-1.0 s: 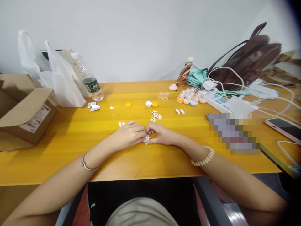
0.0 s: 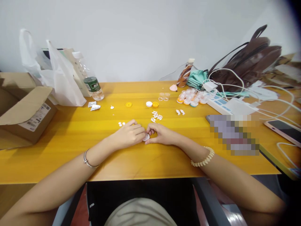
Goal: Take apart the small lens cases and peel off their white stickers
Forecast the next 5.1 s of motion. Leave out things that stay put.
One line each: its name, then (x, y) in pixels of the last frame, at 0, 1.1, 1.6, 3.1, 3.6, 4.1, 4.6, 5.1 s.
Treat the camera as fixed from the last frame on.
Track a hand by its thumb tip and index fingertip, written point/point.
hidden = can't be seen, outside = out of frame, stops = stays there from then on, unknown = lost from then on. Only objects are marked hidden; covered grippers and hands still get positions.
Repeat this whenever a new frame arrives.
white disc with center hole: (146, 137) (145, 137) (145, 137) (135, 105) stops
left hand: (146, 137)/(141, 137) (113, 115)/(112, 116) unknown
right hand: (145, 144)/(148, 135) (146, 144)/(147, 135) (146, 145)/(146, 136) (146, 146)/(146, 135) (147, 146)/(147, 136) (193, 95)/(196, 92) (190, 102)/(198, 97) (192, 102)/(200, 98)

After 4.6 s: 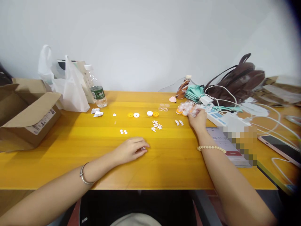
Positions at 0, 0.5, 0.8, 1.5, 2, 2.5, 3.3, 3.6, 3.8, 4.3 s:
small round white insert: (144, 149) (143, 151) (131, 136) (114, 115) stops
clear lens case cup: hidden (196, 113) (196, 111) (144, 144) (144, 145) (144, 147) (147, 144) stops
left hand: (146, 150)/(150, 149) (146, 154)/(151, 152) (144, 151)/(149, 153) (113, 113)/(113, 113) (112, 109)/(113, 110) (149, 158)/(156, 138) (144, 154)/(143, 147) (144, 154)/(143, 147) (143, 154)/(143, 147) (143, 154)/(146, 146)
right hand: (188, 114)/(196, 110) (190, 114)/(197, 111) (189, 109)/(198, 104) (146, 150)/(143, 140) (146, 152)/(144, 143) (145, 155)/(142, 141) (142, 148)/(144, 143) (143, 149)/(143, 144) (144, 150)/(144, 147) (144, 150)/(144, 141)

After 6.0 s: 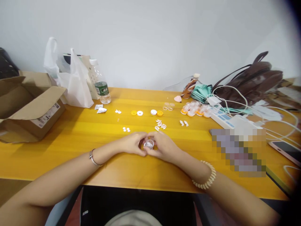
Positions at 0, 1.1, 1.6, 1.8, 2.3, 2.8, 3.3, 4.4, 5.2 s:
clear lens case cup: (149, 144) (172, 102) (168, 103) (166, 103) (162, 105) stops
white lens holder stem: hidden (149, 146) (148, 146) (148, 146) (149, 147) (156, 130) (159, 130) (150, 136) (150, 138)
left hand: (145, 154)/(151, 143) (147, 154)/(146, 145) (147, 154)/(146, 145) (146, 154)/(146, 145) (147, 154)/(145, 145) (147, 154)/(147, 146) (150, 160)/(145, 146) (149, 142)/(152, 135) (148, 139)/(151, 136)
right hand: (147, 149)/(146, 139) (171, 103)/(173, 98) (160, 107)/(162, 102) (161, 101)/(163, 95) (148, 152)/(149, 145) (153, 135)/(153, 136) (155, 134)/(157, 132) (152, 138)/(149, 137) (151, 137)/(147, 133)

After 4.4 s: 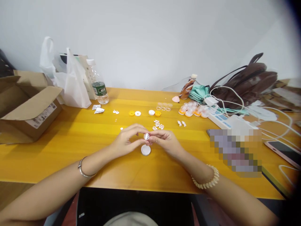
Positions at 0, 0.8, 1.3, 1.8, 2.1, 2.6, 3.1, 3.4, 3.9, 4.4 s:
left hand: (146, 142)/(149, 135) (145, 140)/(148, 136) (146, 142)/(147, 141) (146, 142)/(146, 143) (146, 141)/(147, 140) (146, 139)/(146, 133) stops
right hand: (149, 138)/(146, 137) (148, 138)/(144, 133) (147, 142)/(142, 137) (147, 142)/(142, 138) (148, 137)/(144, 136) (151, 140)/(150, 130) (151, 141)/(151, 135) (151, 141)/(154, 136) (149, 144)/(151, 137) (150, 140)/(151, 142)

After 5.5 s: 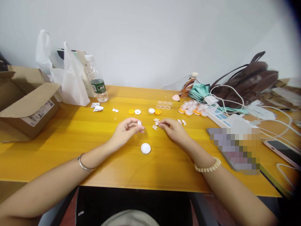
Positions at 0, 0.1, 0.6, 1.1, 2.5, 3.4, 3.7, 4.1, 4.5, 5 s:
white lens holder stem: (140, 124) (140, 124) (141, 125) (147, 133) (146, 134) (147, 135) (147, 135) (137, 124) (138, 124) (142, 128)
white lattice lens basket: (140, 124) (140, 124) (141, 125) (147, 133) (149, 135) (151, 138) (150, 139) (160, 126) (158, 126) (155, 127)
left hand: (142, 126)/(141, 124) (142, 127)/(141, 125) (143, 128)/(142, 125) (146, 135)/(150, 130) (147, 135)/(146, 144) (147, 136)/(143, 145) (146, 136)/(143, 145) (139, 127)/(135, 135) (139, 126)/(136, 135) (141, 131)/(137, 139)
right hand: (160, 125)/(158, 126) (160, 126)/(158, 127) (158, 126)/(157, 127) (153, 132)/(150, 131) (151, 138)/(149, 131) (150, 142)/(150, 141) (151, 143)/(149, 143) (161, 131)/(160, 131) (159, 123)/(157, 124) (156, 126)/(155, 127)

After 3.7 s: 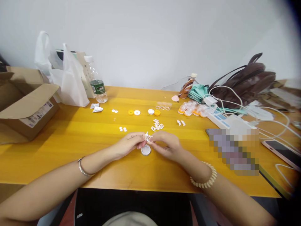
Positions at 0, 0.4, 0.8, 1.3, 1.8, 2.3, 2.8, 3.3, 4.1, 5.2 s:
white lens holder stem: (146, 136) (137, 125) (138, 125) (142, 129) (145, 137) (180, 113) (186, 122) stops
white lattice lens basket: (150, 140) (159, 127) (157, 127) (154, 128) hidden hidden hidden hidden hidden hidden
round white lens case lid: (146, 150) (146, 150) (146, 150) (146, 150) (146, 150) (146, 150) (146, 150) (146, 150) (146, 149) (158, 111)
left hand: (145, 137)/(142, 146) (139, 128)/(135, 136) (138, 127)/(135, 136) (141, 131)/(137, 140) (145, 137)/(143, 146) (142, 131)/(143, 140) (143, 134)/(143, 141) (147, 145)/(146, 143) (144, 156)/(144, 149) (144, 156)/(146, 148)
right hand: (150, 144)/(149, 144) (160, 132)/(159, 132) (159, 124)/(157, 125) (155, 127)/(155, 127) (149, 140)/(145, 136) (179, 113)/(179, 115) (187, 123)/(190, 125) (186, 112)/(190, 119) (148, 154)/(148, 147) (157, 113)/(160, 110)

